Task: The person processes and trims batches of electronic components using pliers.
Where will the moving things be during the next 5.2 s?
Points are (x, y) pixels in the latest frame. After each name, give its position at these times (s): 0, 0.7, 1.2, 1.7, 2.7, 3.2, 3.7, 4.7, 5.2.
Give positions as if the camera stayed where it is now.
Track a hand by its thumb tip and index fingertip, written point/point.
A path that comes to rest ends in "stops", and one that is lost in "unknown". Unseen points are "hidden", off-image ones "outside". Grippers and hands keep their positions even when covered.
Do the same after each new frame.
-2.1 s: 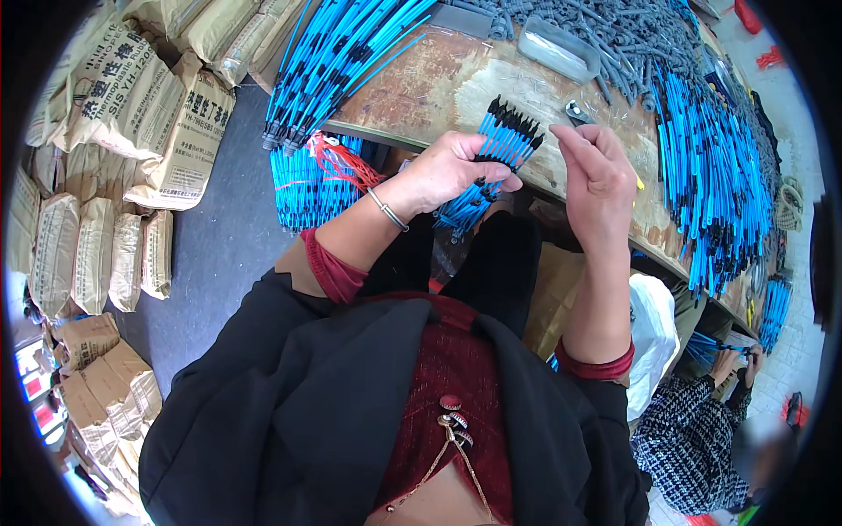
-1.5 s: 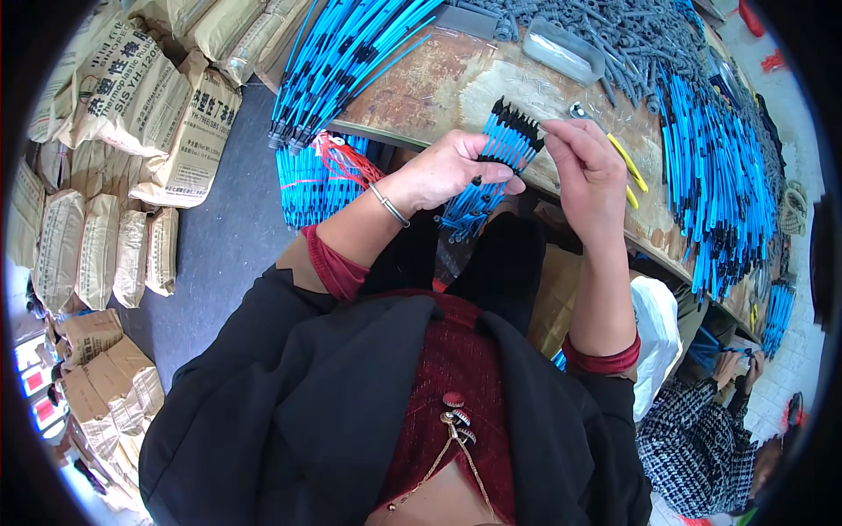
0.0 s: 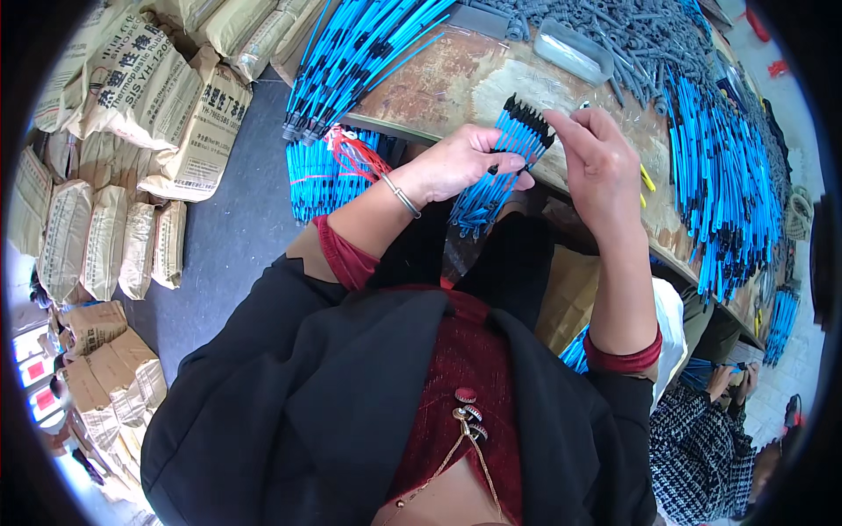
thin metal wire: (539, 118) (538, 119) (523, 147) (510, 170) (514, 164) (511, 158) (513, 155) (517, 159) (518, 160)
left hand: (522, 160)/(534, 157) (519, 171)/(532, 165) (513, 189)/(525, 181) (509, 192)/(528, 183) (519, 187)/(534, 177) stops
right hand: (566, 133)/(554, 116) (560, 129)/(552, 116) (621, 78)/(629, 52) (584, 54)/(583, 50) (601, 186)/(601, 171) (600, 177)/(598, 162) (598, 178)/(597, 162) (606, 174)/(599, 153) (604, 173)/(600, 156)

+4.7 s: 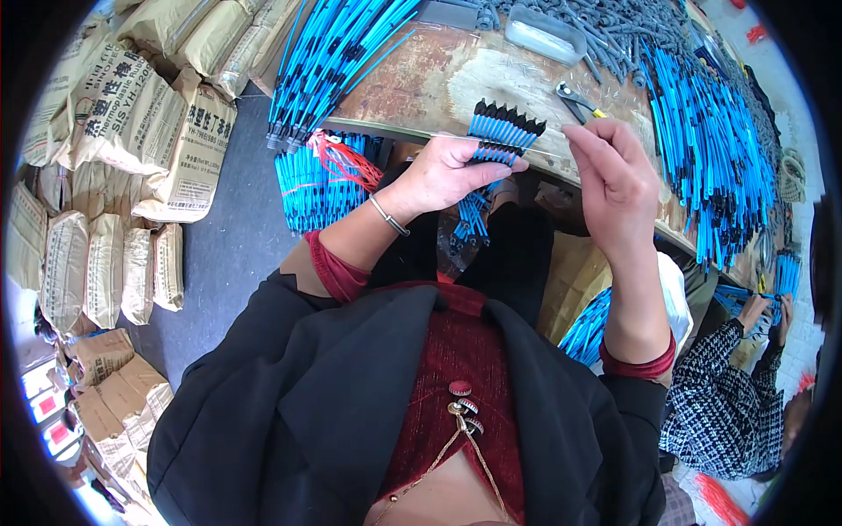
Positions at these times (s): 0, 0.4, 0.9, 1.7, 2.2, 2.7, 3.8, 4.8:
bundle of blue umbrella ribs: (497, 153) (495, 153) (495, 155) (490, 156) (486, 155) (488, 162) (488, 158) (501, 108)
thin metal wire: (497, 145) (498, 145) (498, 147) (492, 147) (489, 147) (487, 151) (486, 145) (474, 206)
thin metal wire: (558, 129) (561, 129) (550, 125) (530, 119) (525, 121) (516, 126) (492, 124) (507, 161)
left hand: (505, 172)/(519, 163) (505, 170)/(520, 160) (506, 174)/(520, 164) (502, 173)/(518, 165) (499, 174)/(515, 166) (502, 180)/(520, 170) (501, 175)/(515, 167) (518, 120)/(535, 101)

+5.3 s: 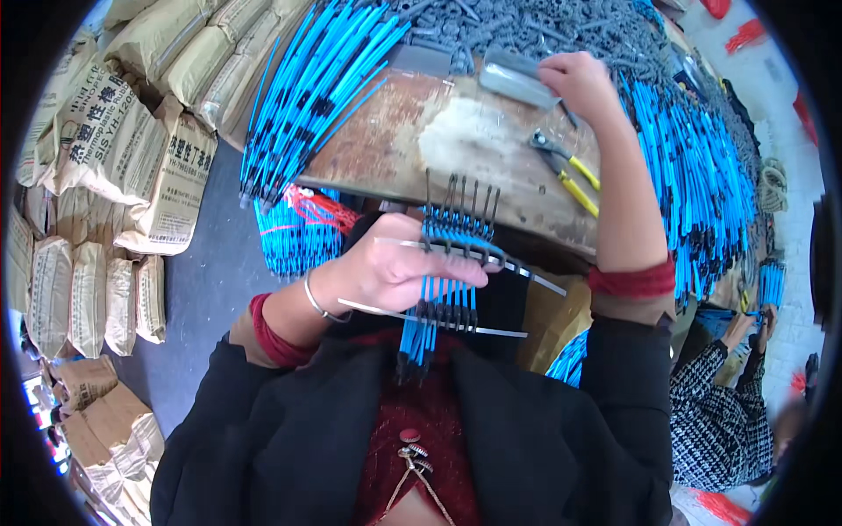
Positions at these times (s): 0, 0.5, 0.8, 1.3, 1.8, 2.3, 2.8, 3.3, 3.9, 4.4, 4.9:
bundle of blue umbrella ribs: (450, 263) (436, 259) (461, 276) (470, 285) (471, 284) (477, 281) (474, 279) (469, 274) (467, 266) (471, 268) (473, 268)
thin metal wire: (434, 322) (393, 333) (423, 358) (447, 369) (452, 367) (456, 371) (449, 367) (447, 354) (448, 333) (445, 343) (452, 338)
thin metal wire: (484, 258) (414, 281) (455, 309) (488, 317) (489, 311) (493, 319) (486, 318) (485, 309) (486, 286) (484, 301) (489, 296)
thin metal wire: hidden hidden hidden (538, 202) (533, 208) (530, 202) (523, 193) (512, 184) (505, 173) hidden hidden
left hand: (452, 296)/(481, 274) (437, 294)/(465, 259) (449, 290)/(478, 280) (454, 308)/(474, 291) (451, 306)/(469, 297) (451, 307)/(472, 300) (449, 310)/(472, 300) (450, 306)/(468, 297) (453, 295)/(482, 292) stops
right hand: (545, 75)/(543, 69) (523, 75)/(516, 70) (550, 102)/(543, 96) (552, 215)/(550, 205) (551, 218)/(547, 206) (549, 215)/(544, 203) (542, 205)/(534, 193) (531, 193)/(523, 183) (520, 180)/(512, 167) (532, 189)/(504, 173) (538, 191)/(520, 180)

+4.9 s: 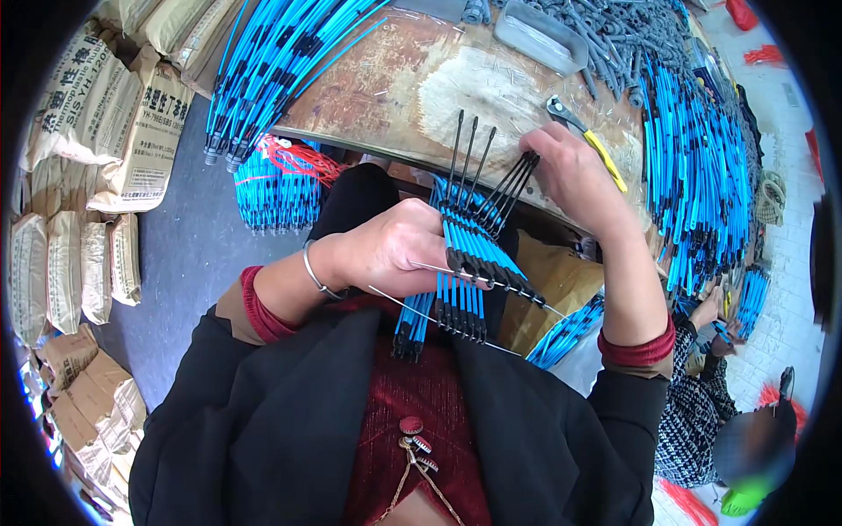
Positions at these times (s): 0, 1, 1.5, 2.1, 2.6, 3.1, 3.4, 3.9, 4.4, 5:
bundle of blue umbrella ribs: (471, 243) (467, 238) (465, 230) (459, 221) (457, 222) (454, 224) (454, 219) (455, 216) (448, 207) (435, 368)
thin metal wire: (445, 325) (439, 310) (439, 292) (435, 280) (433, 273) (423, 273) (425, 269) (425, 263) (419, 247) (395, 456)
thin metal wire: (489, 280) (490, 265) (492, 247) (486, 234) (483, 226) (475, 229) (475, 224) (479, 217) (474, 202) (453, 446)
left hand: (451, 279)/(479, 278) (454, 270)/(483, 267) (454, 267)/(486, 263) (441, 262)/(481, 256) (428, 253)/(479, 253) (440, 256)/(476, 255) (443, 251)/(475, 247) (444, 249)/(475, 246) (439, 244)/(467, 245) (412, 397)/(426, 409)
right hand: (548, 163)/(530, 149) (549, 156)/(531, 143) (543, 151)/(526, 136) (530, 140)/(511, 123) (520, 145)/(486, 123) (522, 148)/(491, 130) (519, 143)/(491, 126) (514, 133)/(486, 118) (507, 130)/(463, 108) (520, 252)/(485, 241)

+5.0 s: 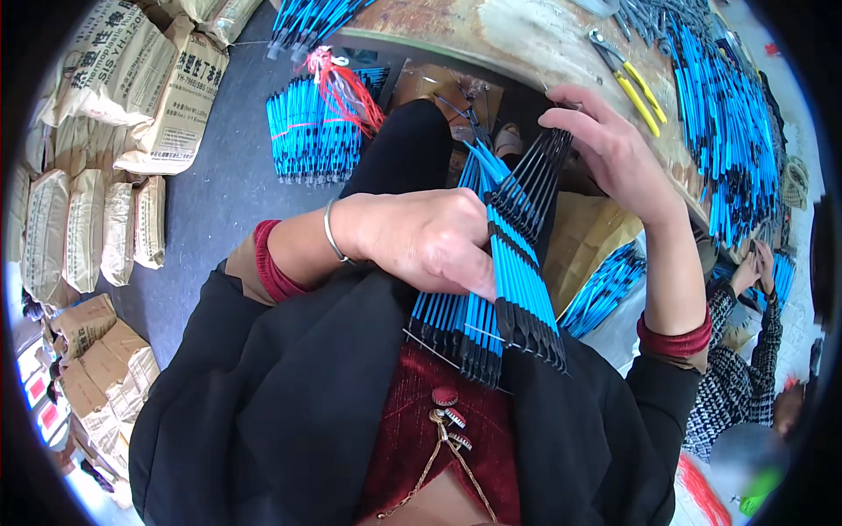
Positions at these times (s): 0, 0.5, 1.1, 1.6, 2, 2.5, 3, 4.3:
bundle of blue umbrella ribs: (507, 250) (459, 264) (505, 178) (501, 184) (494, 175) (485, 158) (481, 148) (510, 159)
thin metal wire: (454, 366) (441, 305) (516, 130) (510, 134) (535, 159) hidden hidden (524, 131)
thin metal wire: (529, 348) (482, 267) (532, 129) (524, 136) (507, 138) hidden hidden (527, 126)
thin metal wire: (547, 95) (439, 207) hidden hidden hidden hidden hidden hidden
left hand: (479, 285)/(499, 293) (459, 292)/(475, 288) (519, 187)/(530, 182) (496, 212)/(512, 178) (499, 148)/(509, 110) (487, 148)/(501, 140) (458, 102)/(463, 105) unknown
right hand: (584, 140)/(553, 118) (474, 220)/(453, 209) (498, 206)/(501, 165) (475, 183)/(505, 170) (472, 177)/(494, 160) (467, 158)/(494, 134) (467, 150)/(487, 142) (495, 147)/(512, 148)

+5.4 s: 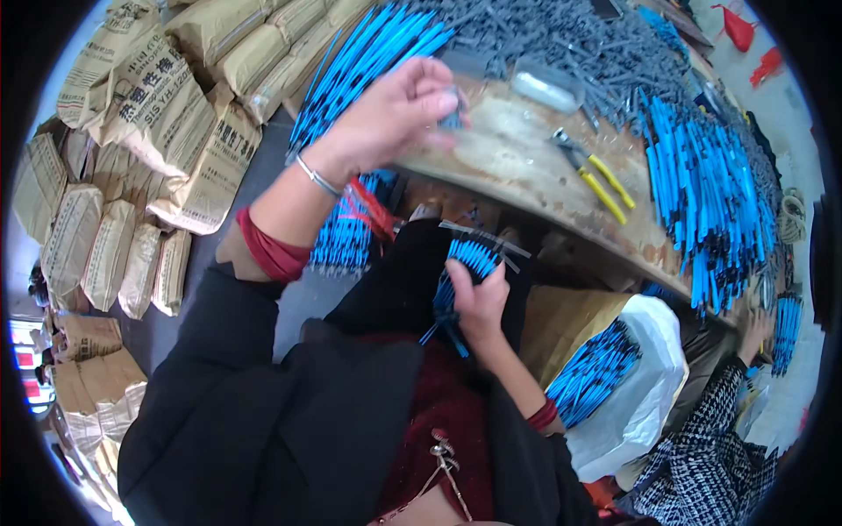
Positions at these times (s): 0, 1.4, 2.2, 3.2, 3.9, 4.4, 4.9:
bundle of blue umbrella ribs: (467, 270) (462, 258) (463, 260) (453, 262) (448, 265) (441, 272) (438, 274)
thin metal wire: (487, 245) (489, 231) (491, 232) (484, 236) (483, 228) (472, 230) (473, 228)
thin metal wire: (487, 235) (485, 216) (483, 218) (474, 219) (456, 212) (455, 220) (460, 218)
gray plastic umbrella hub: (450, 113) (451, 199) (454, 199) (445, 209) (437, 209) (428, 224) (436, 231)
left hand: (451, 92)/(453, 81) (442, 191)/(456, 174) (448, 224)/(455, 181) (439, 228)/(444, 197) (432, 226)/(437, 196) (415, 237)/(432, 210) (423, 245)/(445, 217)
right hand: (452, 262)/(470, 254) (446, 248)/(468, 243) (441, 250)/(464, 240) (446, 249)/(462, 240) (447, 243)/(460, 239) (443, 251)/(442, 256) (444, 257)/(426, 256)

